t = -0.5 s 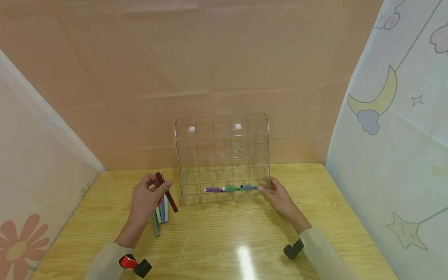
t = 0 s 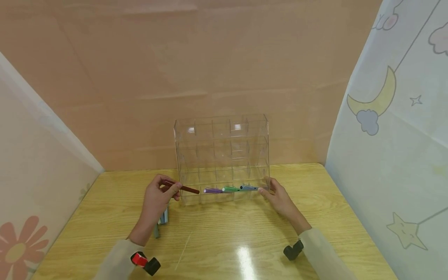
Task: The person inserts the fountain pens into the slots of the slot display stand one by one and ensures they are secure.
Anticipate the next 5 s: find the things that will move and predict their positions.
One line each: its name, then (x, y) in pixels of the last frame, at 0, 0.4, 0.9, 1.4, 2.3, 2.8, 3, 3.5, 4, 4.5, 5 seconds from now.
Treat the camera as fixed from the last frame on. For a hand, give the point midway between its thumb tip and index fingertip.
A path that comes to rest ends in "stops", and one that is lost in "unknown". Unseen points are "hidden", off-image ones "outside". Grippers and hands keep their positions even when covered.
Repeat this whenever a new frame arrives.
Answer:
dark red-brown fountain pen: (180, 187) (185, 187) (192, 189) (197, 192) stops
left hand: (179, 184) (185, 185) (193, 188) (198, 193) (192, 195) (193, 196) (192, 196) (186, 200) (172, 204) (161, 206) (152, 208)

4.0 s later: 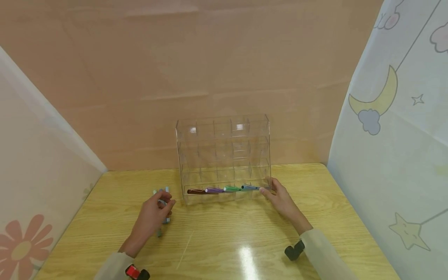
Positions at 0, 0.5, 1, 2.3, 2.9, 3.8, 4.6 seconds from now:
gray-green fountain pen: (159, 231) (159, 231) (159, 231) (151, 221) (149, 222) (146, 216) (143, 208)
left hand: (174, 203) (163, 206) (154, 207) (152, 209) (150, 209) (151, 204) (146, 199)

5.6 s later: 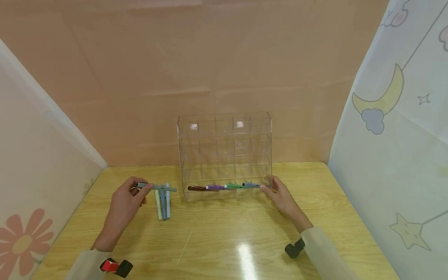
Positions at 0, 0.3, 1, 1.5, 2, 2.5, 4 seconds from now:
gray-green fountain pen: (156, 187) (161, 187) (167, 186) (175, 187) (183, 188) stops
left hand: (151, 186) (153, 186) (160, 185) (169, 187) (178, 190) (183, 192) (168, 194)

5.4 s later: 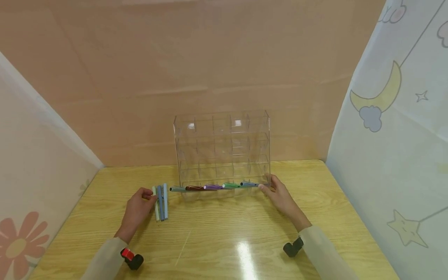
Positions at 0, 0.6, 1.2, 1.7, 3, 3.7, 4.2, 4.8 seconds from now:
pale mint fountain pen: (156, 204) (156, 203) (155, 204) (153, 208) (134, 208) (130, 196) (135, 188) (156, 175)
left hand: (155, 197) (153, 196) (153, 195) (152, 197) (142, 193) (140, 180) (136, 171) (147, 166)

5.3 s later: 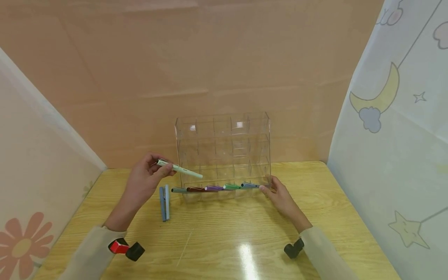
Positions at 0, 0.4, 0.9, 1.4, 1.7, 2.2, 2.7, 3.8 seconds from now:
pale mint fountain pen: (180, 169) (194, 167) (209, 162) (223, 160) (230, 159) (240, 159) (249, 162) (254, 164)
left hand: (171, 165) (184, 162) (201, 157) (219, 156) (226, 156) (238, 157) (247, 159) (252, 164)

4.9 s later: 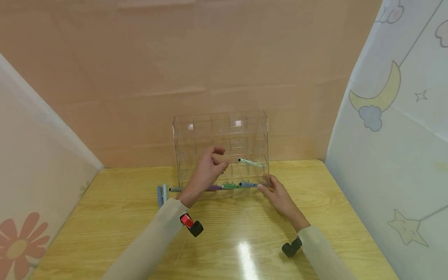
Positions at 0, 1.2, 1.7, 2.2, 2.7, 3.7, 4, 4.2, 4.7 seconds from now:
slate blue fountain pen: (160, 198) (160, 198) (160, 198) (160, 198) (160, 198) (158, 205) (157, 206) (152, 207) (146, 207)
left hand: (230, 157) (164, 164) (146, 175) (150, 183) (150, 188) (157, 195) (158, 196) (157, 197) (149, 192)

